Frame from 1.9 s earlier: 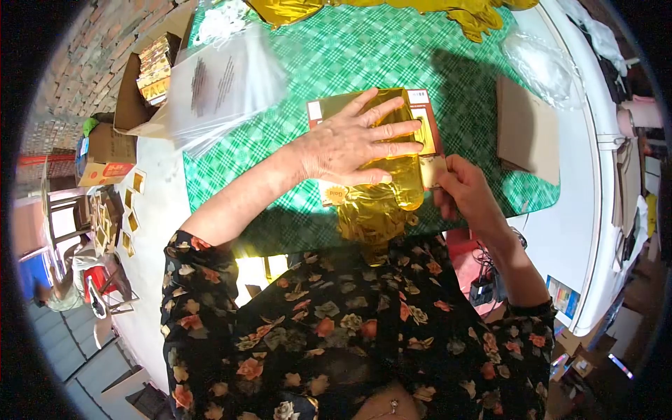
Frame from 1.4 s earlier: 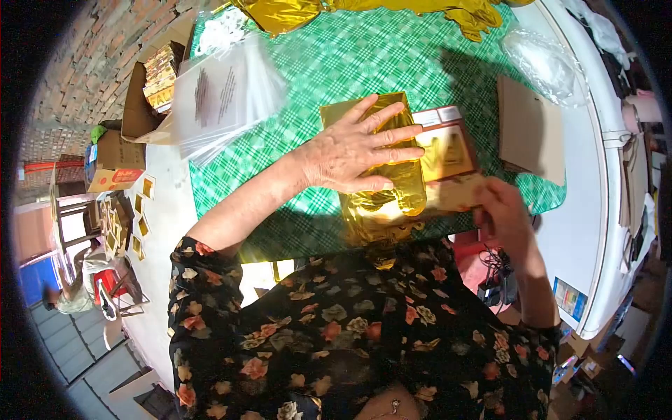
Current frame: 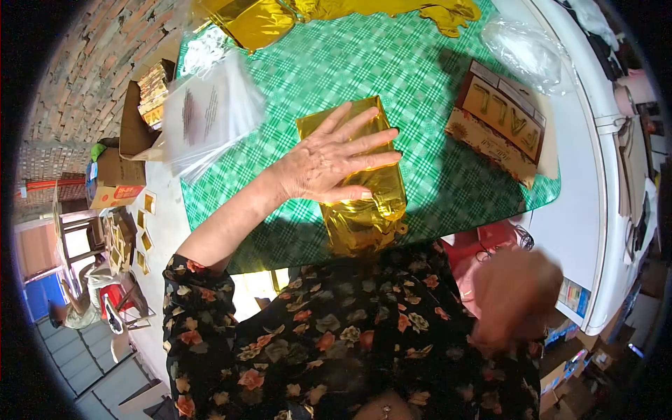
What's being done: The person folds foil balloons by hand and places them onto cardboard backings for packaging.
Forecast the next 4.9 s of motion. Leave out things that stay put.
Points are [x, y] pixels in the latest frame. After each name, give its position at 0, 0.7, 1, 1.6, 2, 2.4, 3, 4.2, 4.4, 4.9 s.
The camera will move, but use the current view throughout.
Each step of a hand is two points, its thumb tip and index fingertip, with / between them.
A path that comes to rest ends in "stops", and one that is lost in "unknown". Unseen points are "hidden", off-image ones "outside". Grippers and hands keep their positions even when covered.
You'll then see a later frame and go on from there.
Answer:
gold foil balloon: [359, 181] [363, 180] [363, 180] [356, 182] [348, 206] [348, 206] [348, 206] [348, 206] [348, 206] [350, 212]
plain cardboard backing with hang slot: [546, 142] [549, 144] [549, 132] [447, 43] [369, 81] [343, 115] [347, 123] [339, 127] stops
left hand: [371, 195]/[397, 157] [373, 199]/[397, 154] [372, 197]/[397, 154] [369, 202]/[394, 147] [328, 184]/[337, 158] [342, 154]/[359, 128] [357, 168]/[374, 141] [326, 152]/[361, 134] [326, 158]/[362, 147] [335, 171]/[358, 160]
right hand: [494, 334]/[477, 316] [518, 173]/[514, 156] [524, 167]/[519, 156] [546, 49]/[530, 27] [400, 31]/[392, 26] [351, 65]/[351, 63] [357, 74]/[350, 65] [370, 176]/[370, 178] [368, 224]/[354, 185] [373, 239]/[366, 228]

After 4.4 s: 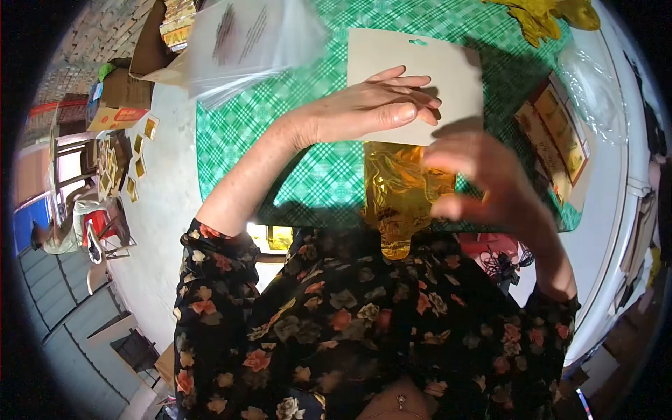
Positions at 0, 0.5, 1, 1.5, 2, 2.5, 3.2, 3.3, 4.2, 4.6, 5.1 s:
gold foil balloon: [403, 184] [406, 186] [405, 183] [428, 127] [433, 128] [409, 196] [427, 118] [423, 105] [420, 104] [419, 105] [427, 102]
left hand: [414, 121]/[434, 120] [415, 138]/[425, 131] unknown
right hand: [431, 207]/[425, 160] [421, 222]/[419, 208] [409, 238]/[395, 225] [451, 91]/[462, 105] [472, 189]/[474, 140] [448, 183]/[447, 165] [457, 146]/[464, 139] [454, 144]/[463, 131] [452, 139]/[466, 112] [453, 138]/[469, 113] [452, 147]/[464, 130]

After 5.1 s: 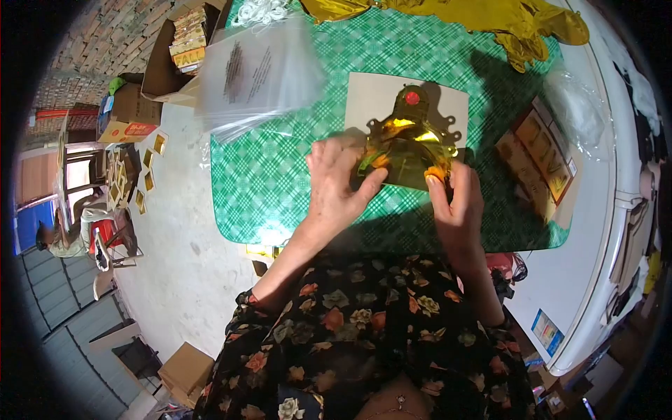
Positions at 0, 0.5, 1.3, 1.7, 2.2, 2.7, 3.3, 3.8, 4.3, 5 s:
gold foil balloon: [410, 142] [391, 224] [392, 232] [409, 169] [404, 150] [404, 146] [402, 146] [404, 152] [405, 150] [405, 146]
left hand: [378, 174]/[363, 157] [368, 210]/[375, 190] [371, 208]/[381, 184] [371, 189]/[368, 173] [369, 164]/[358, 168] [410, 210]/[416, 158] [411, 207]/[425, 162] [412, 205]/[428, 165] stops
right hand: [432, 180]/[444, 164] [431, 212]/[429, 195] [426, 214]/[426, 200] [435, 197]/[443, 192] [434, 192]/[444, 173] [432, 191]/[445, 166] [401, 219]/[427, 170] [422, 242]/[444, 196] [436, 205]/[440, 179] [420, 141]/[428, 134]

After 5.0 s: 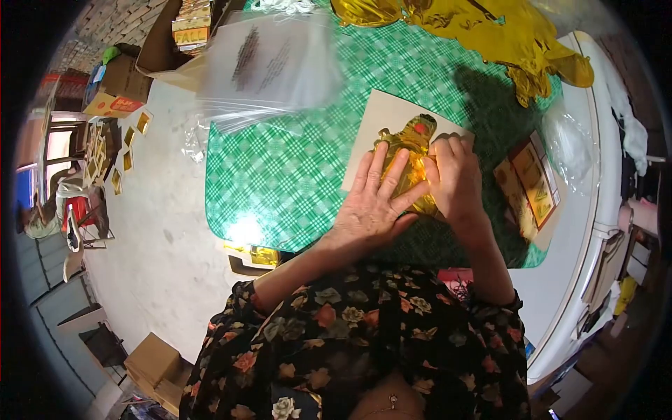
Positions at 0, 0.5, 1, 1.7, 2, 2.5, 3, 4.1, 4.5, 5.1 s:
gold foil balloon: [412, 163] [409, 159] [411, 164] [407, 168] [408, 169] [403, 171] [404, 173] [407, 176] [414, 178] hidden
left hand: [415, 217]/[427, 183] [415, 219]/[428, 180] [414, 221]/[428, 181] [415, 225]/[430, 179] [415, 227]/[430, 179] [415, 227]/[428, 180] [416, 227]/[427, 177] [401, 204]/[418, 165] [412, 195]/[428, 153] unknown
right hand: [426, 160]/[436, 155] [424, 163]/[432, 139] [421, 163]/[428, 136] [410, 153]/[414, 136] [414, 158]/[410, 149] [418, 149]/[417, 141] [417, 152]/[418, 155] [401, 215]/[428, 164] [407, 204]/[429, 163] [441, 126]/[448, 119]

